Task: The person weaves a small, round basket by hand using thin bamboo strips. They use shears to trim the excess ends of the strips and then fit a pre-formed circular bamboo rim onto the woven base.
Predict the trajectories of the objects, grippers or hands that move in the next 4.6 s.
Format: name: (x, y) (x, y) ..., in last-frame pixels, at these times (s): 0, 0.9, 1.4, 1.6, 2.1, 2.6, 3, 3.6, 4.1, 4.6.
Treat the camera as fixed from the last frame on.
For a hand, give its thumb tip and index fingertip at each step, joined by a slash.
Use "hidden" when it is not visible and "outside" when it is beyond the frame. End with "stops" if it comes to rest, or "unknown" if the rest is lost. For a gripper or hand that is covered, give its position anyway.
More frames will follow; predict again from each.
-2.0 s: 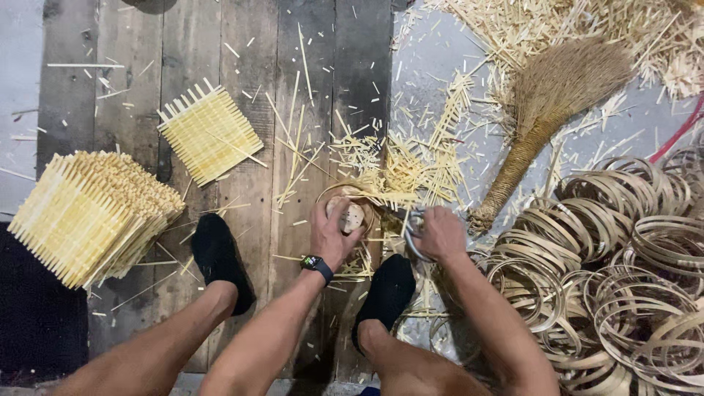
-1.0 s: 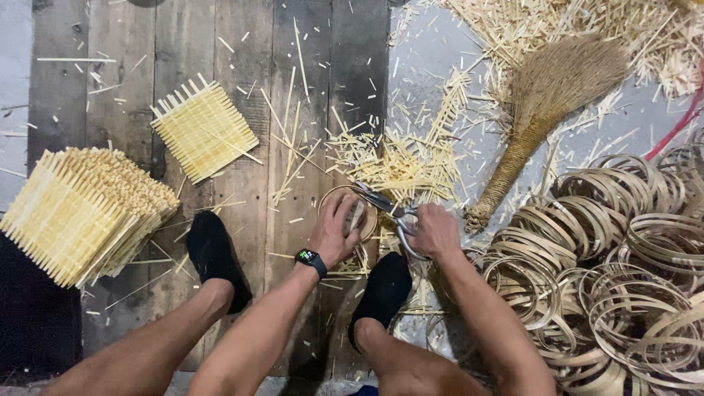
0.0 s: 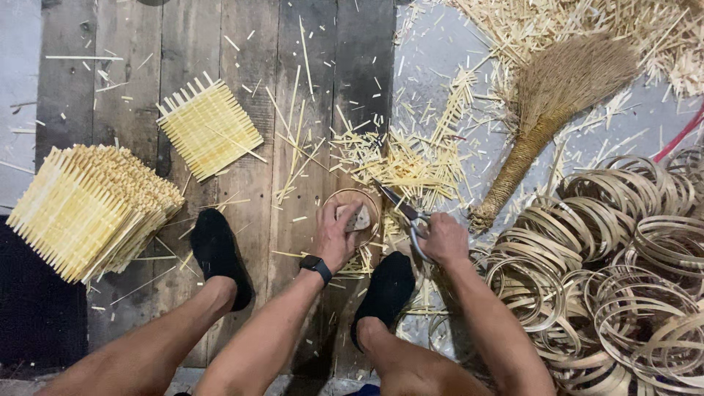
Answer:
large metal shears: (410, 216) (436, 205) stops
round wooden mold with block handle: (353, 216) (356, 233) (349, 223) (349, 222) (366, 232) (381, 236) (378, 235) (341, 210) (341, 208) hidden
small round woven bamboo basket: (351, 217) (370, 225) (351, 228) (340, 230) (271, 243) (289, 243) outside stops
woven bamboo mat: (210, 130) (210, 130) (210, 130) (210, 130) (210, 130) (210, 130) (210, 130) (210, 130) (208, 119) (334, 208)
left hand: (352, 234)/(359, 201) (352, 202)/(353, 199) (325, 228)/(335, 229) (326, 228)/(338, 228) (359, 216)/(352, 200) (315, 217)/(312, 214) (317, 165)/(323, 162) (252, 154)/(241, 134) (217, 155)/(219, 154) (318, 245)/(324, 235)
right hand: (415, 232)/(432, 230) (371, 221)/(374, 219) (365, 230)/(367, 237) (365, 229)/(367, 237) (361, 233)/(369, 223) (386, 238)/(388, 227) (384, 236)/(384, 226) (362, 220)/(362, 217) (363, 221)/(358, 232) (373, 213)/(376, 213)

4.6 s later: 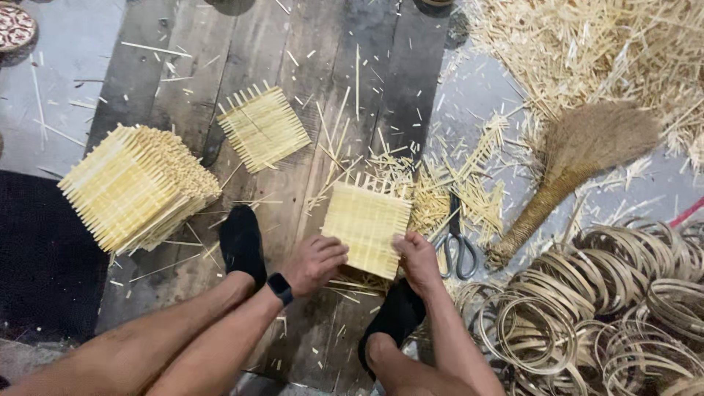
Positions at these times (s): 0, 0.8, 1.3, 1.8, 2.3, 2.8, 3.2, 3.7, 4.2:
circular bamboo rim strip: hidden hidden hidden (579, 352) (448, 306) (407, 308) (394, 287) (376, 243) (371, 223)
left hand: (340, 260)/(348, 252) (326, 233)/(325, 224) (305, 211)/(296, 200) (351, 222)/(350, 209) (437, 255)/(449, 252) (397, 194)/(382, 247) (376, 199)/(384, 242) (365, 190)/(358, 210) (344, 187)/(342, 194)
right hand: (395, 238)/(396, 239) (400, 244)/(409, 236) (566, 343)/(581, 337) (586, 324)/(594, 325) (481, 282)/(490, 260) (394, 256)/(398, 245) (382, 235)/(393, 222) (421, 205)/(419, 235) (403, 222)/(404, 223)

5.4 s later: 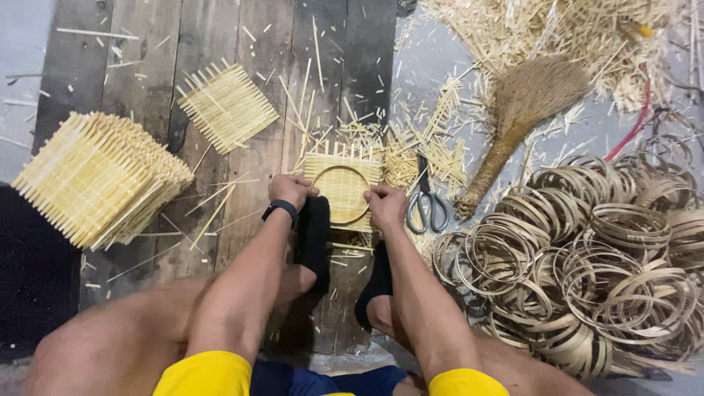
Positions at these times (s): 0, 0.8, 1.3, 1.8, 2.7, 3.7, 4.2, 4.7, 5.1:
large metal shears: (425, 195) (425, 195) (425, 195) (425, 195) (419, 195) (449, 167) (391, 210) stops
round wooden mold with block handle: hidden hidden hidden hidden (329, 197) (342, 198) (354, 198) (350, 199) (354, 208)
woven bamboo mat: (342, 190) (342, 190) (354, 192) (349, 194) (335, 199) (350, 188) (360, 188) (355, 191) (356, 198)
small heap of bamboo trimmings: (418, 157) (418, 157) (418, 157) (418, 157) (418, 157) (450, 99) (465, 88) stops
left hand: (319, 191)/(309, 184) (331, 176)/(326, 164) (349, 173)/(348, 170) (347, 172)/(346, 172) (315, 219)/(319, 211) (353, 218)/(337, 185) (363, 212)/(349, 185) (354, 216)/(349, 187) (350, 226)/(356, 195)
right hand: (365, 191)/(371, 187) (354, 203)/(354, 225) (332, 218)/(328, 234) (363, 181)/(365, 195) (420, 215)/(428, 212) (445, 180)/(448, 186) (394, 225)/(414, 213) (401, 215)/(411, 209) (402, 217)/(415, 213)

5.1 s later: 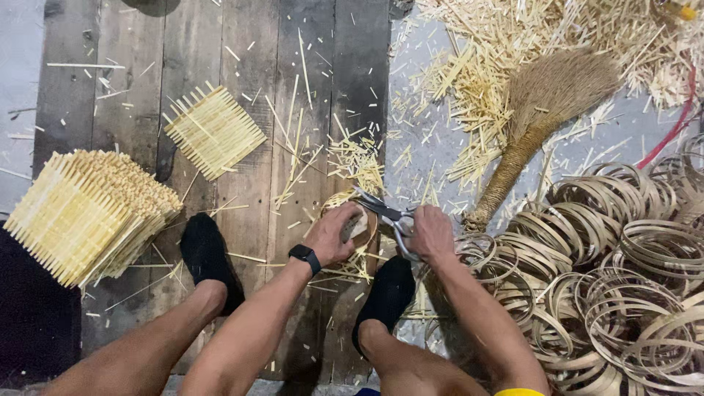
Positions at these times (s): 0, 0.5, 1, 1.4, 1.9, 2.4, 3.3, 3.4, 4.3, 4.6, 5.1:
large metal shears: (395, 219) (393, 217) (399, 220) (399, 222) (395, 221) (394, 223) (395, 222) (395, 221) (424, 197) stops
round wooden mold with block handle: (354, 224) (350, 217) (348, 219) (345, 220) (344, 218) (346, 219) (351, 223) (351, 223) (359, 238) (353, 221) (352, 218)
left hand: (351, 244)/(357, 211) (356, 228)/(339, 203) (355, 236)/(349, 208) (351, 238)/(340, 200) (346, 232)/(337, 201) (360, 233)/(355, 203) (347, 244)/(366, 224) (346, 248)/(367, 227) (350, 210)/(348, 205) (328, 213)/(335, 212) (328, 222)/(330, 228)
right hand: (409, 230)/(423, 225) (407, 226)/(419, 221) (414, 224)/(425, 221) (415, 226)/(421, 219) (407, 230)/(422, 219) (400, 233)/(421, 220) (407, 235)/(424, 225) (408, 227)/(418, 219) (373, 222)/(375, 222) (372, 231)/(369, 235) (370, 230)/(368, 236)

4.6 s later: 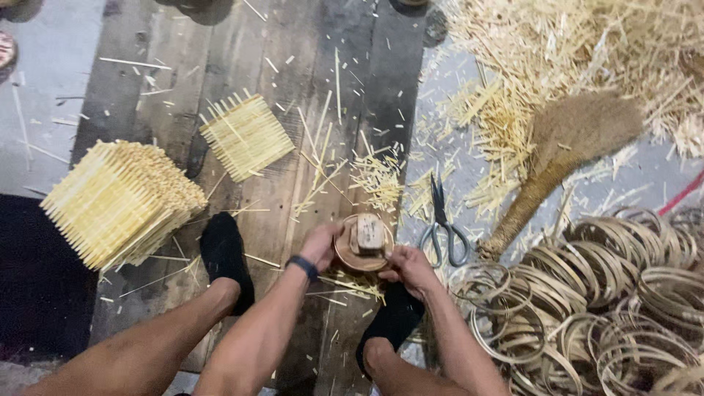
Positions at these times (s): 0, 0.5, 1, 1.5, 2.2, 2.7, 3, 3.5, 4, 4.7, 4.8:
round wooden mold with block handle: (367, 239) (366, 236) (378, 249) (397, 266) (359, 243) (350, 235) (348, 230) hidden hidden hidden hidden
woven bamboo mat: (364, 243) (362, 238) (368, 244) (351, 223) hidden hidden hidden hidden hidden hidden hidden
woven bamboo mat: (246, 137) (246, 137) (246, 137) (246, 137) (246, 137) (247, 135) (253, 141) (354, 232) (346, 231) (351, 237) (351, 237)
circular bamboo rim strip: (364, 243) (362, 238) (368, 244) (351, 223) hidden hidden hidden hidden hidden hidden hidden
left hand: (343, 228)/(350, 228) (341, 237)/(343, 243) (368, 228)/(372, 223) (328, 212)/(330, 212) (330, 196)/(324, 189) (260, 168)/(253, 158) (265, 175)/(262, 171) (335, 265)/(339, 253) (321, 231)/(318, 223) (294, 217)/(277, 202) (300, 215)/(289, 203)
right hand: (386, 251)/(382, 254) (383, 249)/(380, 255) (379, 251)/(382, 246) (410, 262)/(408, 262) (379, 253)/(376, 244) (371, 247)/(369, 236) (380, 245)/(374, 239) (375, 239)/(378, 237) (364, 236)/(371, 229) (482, 301)/(484, 294) (483, 291)/(486, 289)

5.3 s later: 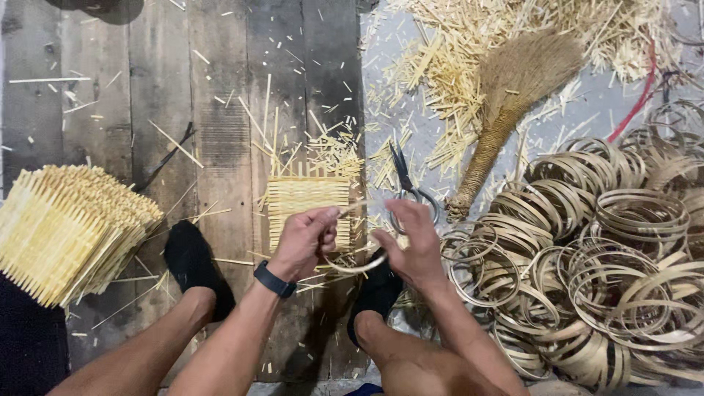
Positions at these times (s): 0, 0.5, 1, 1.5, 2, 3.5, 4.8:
circular bamboo rim strip: (357, 236) (347, 279) (352, 278) (348, 231) (328, 217) (319, 207) (324, 218)
left hand: (331, 209)/(342, 216) (327, 191)/(336, 232) (313, 187)/(328, 231) (317, 179)/(321, 201) (285, 165)/(282, 187) (293, 202)/(285, 196) (324, 187)/(324, 184)
right hand: (378, 233)/(391, 207) (333, 249)/(331, 231) (337, 239)/(330, 222) (388, 191)/(376, 209) (362, 174)/(353, 202) (343, 198)/(349, 192) (309, 233)/(308, 245)

